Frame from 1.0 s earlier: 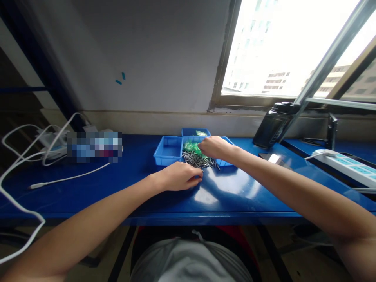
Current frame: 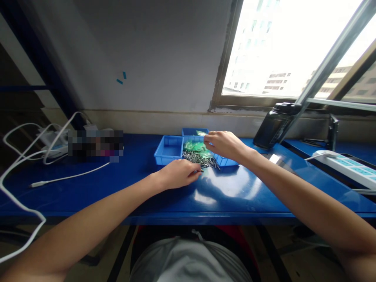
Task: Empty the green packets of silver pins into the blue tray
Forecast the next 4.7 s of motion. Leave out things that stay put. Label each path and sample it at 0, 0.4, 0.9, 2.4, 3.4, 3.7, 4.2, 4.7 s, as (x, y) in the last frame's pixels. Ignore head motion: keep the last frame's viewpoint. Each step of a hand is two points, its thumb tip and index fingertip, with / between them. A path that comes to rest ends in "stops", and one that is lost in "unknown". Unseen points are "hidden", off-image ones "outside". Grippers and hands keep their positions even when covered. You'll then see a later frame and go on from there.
small green plastic packet: (203, 146) (202, 152) (200, 165) (201, 176) (202, 177) (202, 176) stops
left hand: (200, 174)/(199, 176) (205, 161)/(196, 167) (203, 173)/(198, 175) (204, 177)/(198, 175) (205, 178)/(197, 177) (204, 177)/(195, 177) (204, 176)/(196, 178) (204, 175)/(199, 175)
right hand: (207, 142)/(207, 144) (211, 148)/(209, 148) (206, 170)/(211, 173) (205, 179)/(213, 177) (205, 180)/(214, 176) (205, 178)/(213, 176) (205, 176)/(211, 174) (206, 175)/(213, 174)

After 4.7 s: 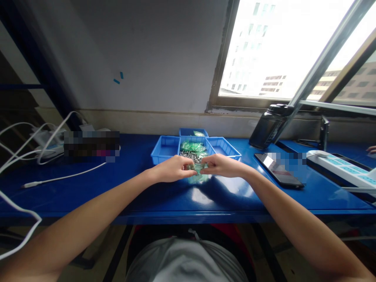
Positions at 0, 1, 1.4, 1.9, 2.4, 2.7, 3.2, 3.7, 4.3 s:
small green plastic packet: (198, 173) (203, 165) (205, 169) (203, 174) (203, 171) (202, 170) (201, 165) (198, 166) (198, 158)
left hand: (198, 174)/(193, 174) (197, 170)/(199, 168) (199, 174)/(201, 175) (194, 175)/(199, 175) (199, 166)/(198, 160) (199, 171)/(194, 170) (199, 169)/(191, 171) (199, 163)/(193, 167) (194, 156)/(193, 145)
right hand: (200, 173)/(207, 172) (199, 151)/(199, 166) (199, 152)/(202, 168) (197, 163)/(200, 168) (200, 165)/(201, 163) (201, 166)/(203, 163) (202, 173)/(209, 169) (202, 169)/(207, 167) (203, 156)/(202, 153)

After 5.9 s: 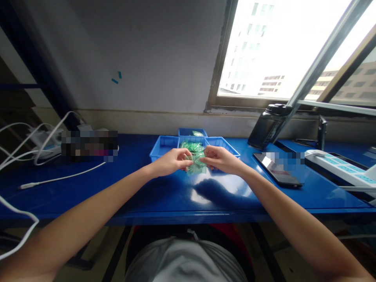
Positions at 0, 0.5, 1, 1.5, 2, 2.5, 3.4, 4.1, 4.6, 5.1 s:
small green plastic packet: (196, 163) (194, 165) (197, 163) (197, 162) (194, 158) (195, 154) (195, 160) (196, 153) (195, 150) (196, 159)
left hand: (195, 163)/(192, 162) (199, 166)/(194, 165) (197, 163)/(196, 161) (195, 161)/(190, 163) (193, 153)/(189, 160) (192, 156)/(188, 151) (196, 160)/(198, 158) (193, 153)/(189, 154) (190, 144)/(189, 154) (194, 159)/(191, 151)
right hand: (200, 161)/(209, 161) (198, 161)/(198, 165) (198, 167)/(194, 164) (201, 164)/(200, 164) (201, 157)/(197, 158) (200, 156)/(203, 153) (194, 165)/(198, 165) (202, 155)/(204, 155) (201, 154)/(202, 155) (200, 161)/(201, 162)

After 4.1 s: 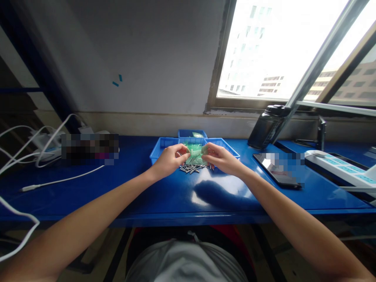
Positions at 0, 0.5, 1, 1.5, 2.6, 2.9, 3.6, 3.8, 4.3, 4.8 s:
small green plastic packet: (196, 155) (195, 152) (195, 161) (198, 164) (200, 122) (191, 135) (195, 134) stops
left hand: (193, 154)/(189, 156) (190, 146)/(189, 156) (194, 160)/(191, 152) (195, 163)/(199, 161) (191, 177)/(191, 178) (190, 178)/(190, 180) (189, 180)/(189, 181) (190, 180)/(189, 181) (190, 176)/(189, 179) (190, 160)/(185, 162)
right hand: (202, 157)/(204, 157) (201, 155)/(201, 156) (200, 163)/(201, 164) (198, 163)/(197, 168) (206, 122)/(204, 121) (194, 132)/(196, 134) unknown

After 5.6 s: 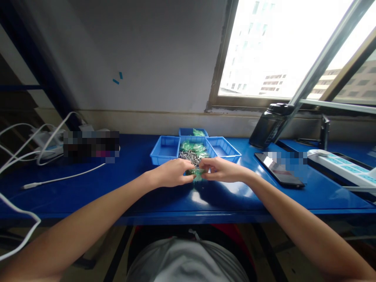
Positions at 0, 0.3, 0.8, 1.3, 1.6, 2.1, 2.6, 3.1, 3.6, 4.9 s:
small green plastic packet: (198, 173) (198, 174) (197, 172) (197, 173) (197, 173) (196, 176) (196, 179) (199, 178) (198, 177) (199, 160)
left hand: (195, 177)/(191, 179) (196, 176)/(194, 176) (195, 177)/(191, 178) (196, 177)/(194, 175) (196, 178)/(193, 176) (201, 177)/(193, 176) (197, 172)/(191, 177) (191, 172)/(193, 175) (194, 173)/(193, 174) (199, 168)/(198, 160)
right hand: (203, 177)/(202, 175) (197, 173)/(197, 175) (198, 178)/(202, 179) (201, 179)/(201, 176) (201, 179)/(204, 175) (199, 180)/(208, 174) (199, 175)/(204, 175) (199, 174)/(203, 174) (201, 176)/(204, 174) (202, 159)/(199, 155)

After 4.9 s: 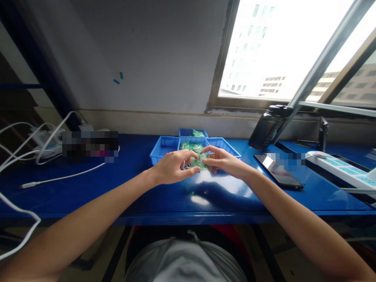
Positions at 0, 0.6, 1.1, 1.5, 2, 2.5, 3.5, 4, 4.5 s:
left hand: (199, 169)/(198, 161) (200, 167)/(198, 161) (199, 167)/(198, 163) (200, 165)/(196, 168) (200, 166)/(194, 170) (199, 165)/(194, 169) (200, 162)/(200, 165) (192, 161)/(194, 160) (189, 162)/(193, 162)
right hand: (202, 160)/(199, 156) (201, 166)/(200, 158) (200, 169)/(198, 161) (199, 169)/(198, 163) (199, 165)/(209, 169) (200, 163)/(207, 170) (199, 166)/(200, 170) (201, 164)/(200, 165) (201, 161)/(204, 154)

